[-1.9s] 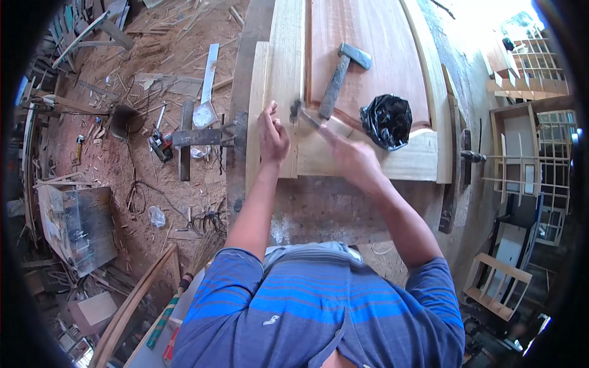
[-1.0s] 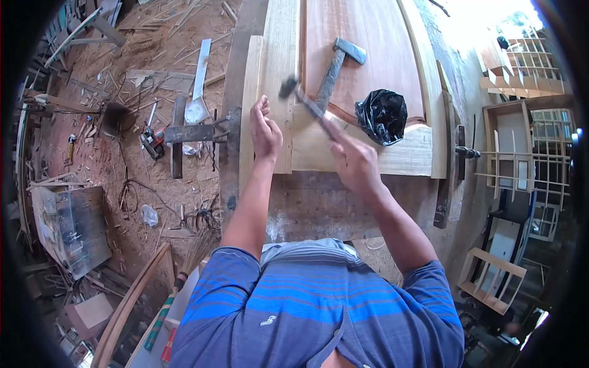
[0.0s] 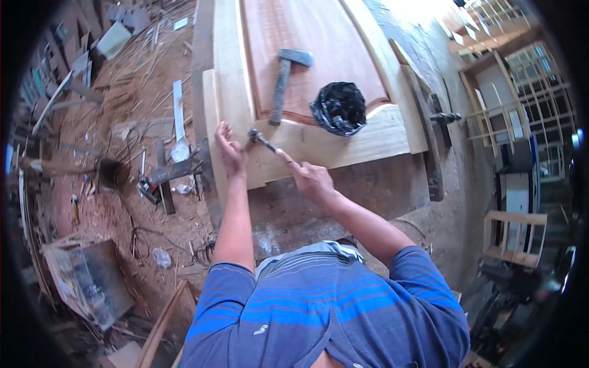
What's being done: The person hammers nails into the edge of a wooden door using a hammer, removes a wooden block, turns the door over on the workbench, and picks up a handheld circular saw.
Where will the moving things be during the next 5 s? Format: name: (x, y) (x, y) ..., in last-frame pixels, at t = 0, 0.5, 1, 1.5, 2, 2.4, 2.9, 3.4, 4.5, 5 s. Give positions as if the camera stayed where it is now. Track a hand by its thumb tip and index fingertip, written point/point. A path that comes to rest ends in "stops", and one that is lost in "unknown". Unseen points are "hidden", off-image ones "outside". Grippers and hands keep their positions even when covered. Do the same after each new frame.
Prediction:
small ball-peen hammer: (276, 151) (315, 165) (335, 159) (329, 156) (328, 149) (323, 151) (305, 166) (319, 170) (282, 150) (274, 144)
small metal nail: hidden hidden hidden hidden hidden (264, 150) (251, 163) (249, 156) (249, 146) (246, 152)
left hand: (230, 139)/(224, 122) (307, 121)/(310, 113) (340, 111)/(338, 111) (345, 115)/(344, 116) (337, 103)/(336, 102) (263, 151)/(261, 149) (247, 163)/(244, 160) (248, 160)/(246, 156) (250, 149)/(247, 144) (251, 152)/(243, 139)
right hand: (300, 174)/(281, 151) (336, 175)/(326, 160) (355, 166)/(348, 151) (351, 165)/(344, 154) (340, 165)/(335, 149) (336, 166)/(333, 149) (314, 184)/(319, 176) (328, 190)/(328, 186) (297, 168)/(299, 161) (292, 165)/(285, 141)

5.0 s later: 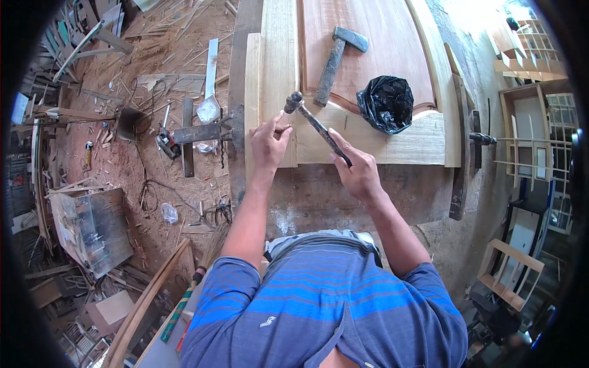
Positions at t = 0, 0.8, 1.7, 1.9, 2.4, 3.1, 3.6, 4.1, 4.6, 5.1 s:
small ball-peen hammer: (319, 129) (313, 131) (313, 115) (311, 143) (314, 144) (386, 171) (365, 157) (332, 146) (317, 127) (317, 135)
long dark metal nail: (345, 122) (345, 122) (345, 122) (345, 122) (345, 122) (310, 124) (283, 127) (288, 124) stops
left hand: (289, 130)/(283, 114) (288, 129)/(279, 111) (266, 129)/(264, 106) (265, 129)/(264, 107) (267, 129)/(264, 108) (349, 126)/(345, 123) (283, 129)/(280, 126) stops
right hand: (334, 155)/(333, 128) (336, 158)/(325, 136) (329, 160)/(324, 131) (334, 165)/(323, 142) (335, 171)/(325, 151) (385, 200)/(393, 181) (370, 182)/(375, 163) (339, 173)/(342, 153) (326, 166)/(326, 141) (327, 172)/(321, 148)

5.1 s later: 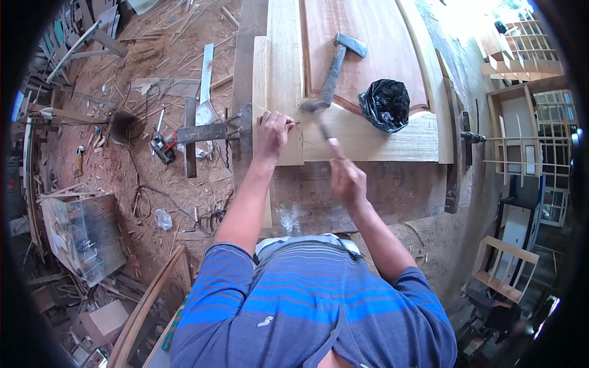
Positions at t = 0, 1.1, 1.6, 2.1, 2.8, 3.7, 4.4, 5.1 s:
small ball-peen hammer: (326, 132) (322, 122) (337, 108) (323, 124) (333, 140) (322, 118) (322, 119) (346, 148)
long dark metal nail: (295, 123) (295, 112) (292, 113) (292, 114) (294, 110) stops
left hand: (291, 125)/(288, 124) (291, 114)/(289, 112) (290, 116)/(289, 114) (290, 116)/(289, 114) (287, 112)/(287, 111) (289, 107)/(290, 104) (290, 107)/(290, 105) (286, 111)/(285, 109)
right hand: (335, 168)/(330, 144) (334, 154)/(336, 131) (342, 142)/(346, 115) (335, 154)/(332, 131) (341, 172)/(343, 147) (337, 149)/(332, 126) (337, 149)/(332, 125) (350, 174)/(356, 157)

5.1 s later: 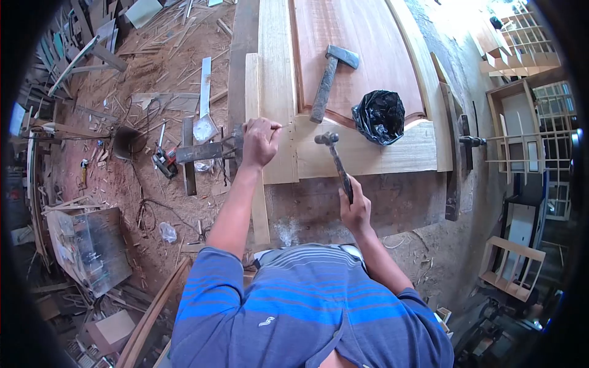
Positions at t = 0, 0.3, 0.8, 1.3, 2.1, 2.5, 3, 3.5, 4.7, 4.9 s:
small ball-peen hammer: (339, 165) (326, 175) (312, 162) (322, 152) (317, 158) (313, 160) (329, 177) (317, 175) (323, 176) (315, 177)
long dark metal nail: (283, 126) (286, 148) (286, 149) (287, 149) (287, 148) (287, 148) (289, 160) stops
left hand: (278, 130)/(277, 128) (280, 152)/(279, 150) (281, 153)/(281, 150) (282, 152)/(282, 151) (281, 152)/(281, 150) (283, 153)/(281, 150) (282, 162)/(281, 160) (284, 162)/(283, 160) stops
right hand: (343, 190)/(349, 173) (334, 198)/(338, 182) (325, 187)/(323, 165) (332, 189)/(334, 166) (330, 186)/(328, 165) (325, 191)/(322, 167) (334, 204)/(338, 183) (324, 202)/(324, 181) (329, 203)/(333, 185) (327, 203)/(325, 182)

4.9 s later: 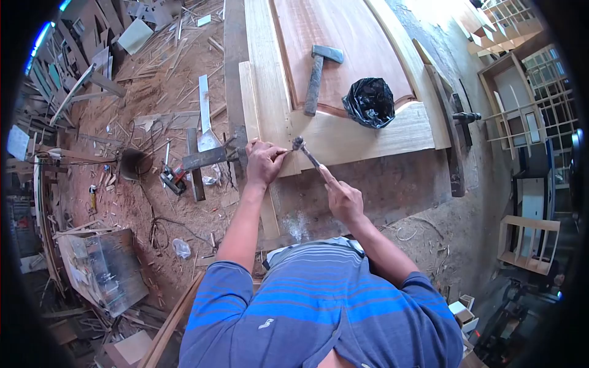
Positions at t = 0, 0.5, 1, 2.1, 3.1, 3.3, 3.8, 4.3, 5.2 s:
small ball-peen hammer: (313, 161) (312, 165) (348, 173) (378, 138) (404, 139) (404, 139) (404, 139) (380, 140) (459, 150)
long dark metal nail: (289, 151) (288, 151) (284, 155) (332, 139) (325, 154) stops
left hand: (285, 152)/(283, 150) (286, 156)/(284, 155) (282, 160)/(278, 157) (335, 141)/(330, 138) (435, 135)/(424, 113) (435, 135)/(425, 113) (379, 110)/(376, 106) (372, 101)/(370, 105) (410, 114)/(409, 109)
right hand: (329, 187)/(324, 166) (330, 193)/(319, 169) (349, 197)/(356, 178) (383, 153)/(383, 148) (444, 145)/(444, 131) (447, 147)/(445, 131) (446, 145)/(446, 132) (383, 153)/(383, 139) (460, 173)/(463, 169)

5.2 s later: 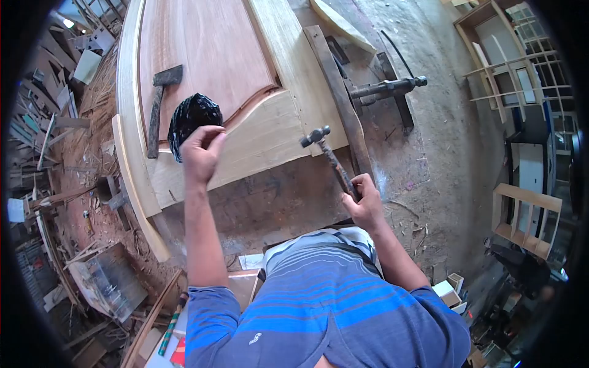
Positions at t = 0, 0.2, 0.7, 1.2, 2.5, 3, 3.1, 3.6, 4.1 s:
small ball-peen hammer: (334, 163) (351, 154) (337, 106) (302, 128) (343, 123) (322, 111) (329, 103) (336, 112) (322, 109)
small metal nail: (226, 132) (265, 138) (259, 109) (258, 107) (299, 96) (298, 100) (296, 99) hidden hidden
left hand: (223, 136)/(222, 129) (264, 143)/(262, 137) (259, 113)/(255, 107) (258, 109)/(256, 107) (298, 98)/(297, 94) (300, 103)/(296, 88) (298, 102)/(295, 86) (280, 101)/(284, 84) (274, 100)/(281, 86)
right hand: (344, 195)/(354, 186) (353, 184)/(363, 177) (342, 142)/(356, 112) (319, 155)/(317, 128) (342, 153)/(352, 128) (334, 146)/(333, 120) (335, 139)/(338, 111) (334, 147)/(335, 121) (334, 145)/(332, 118)

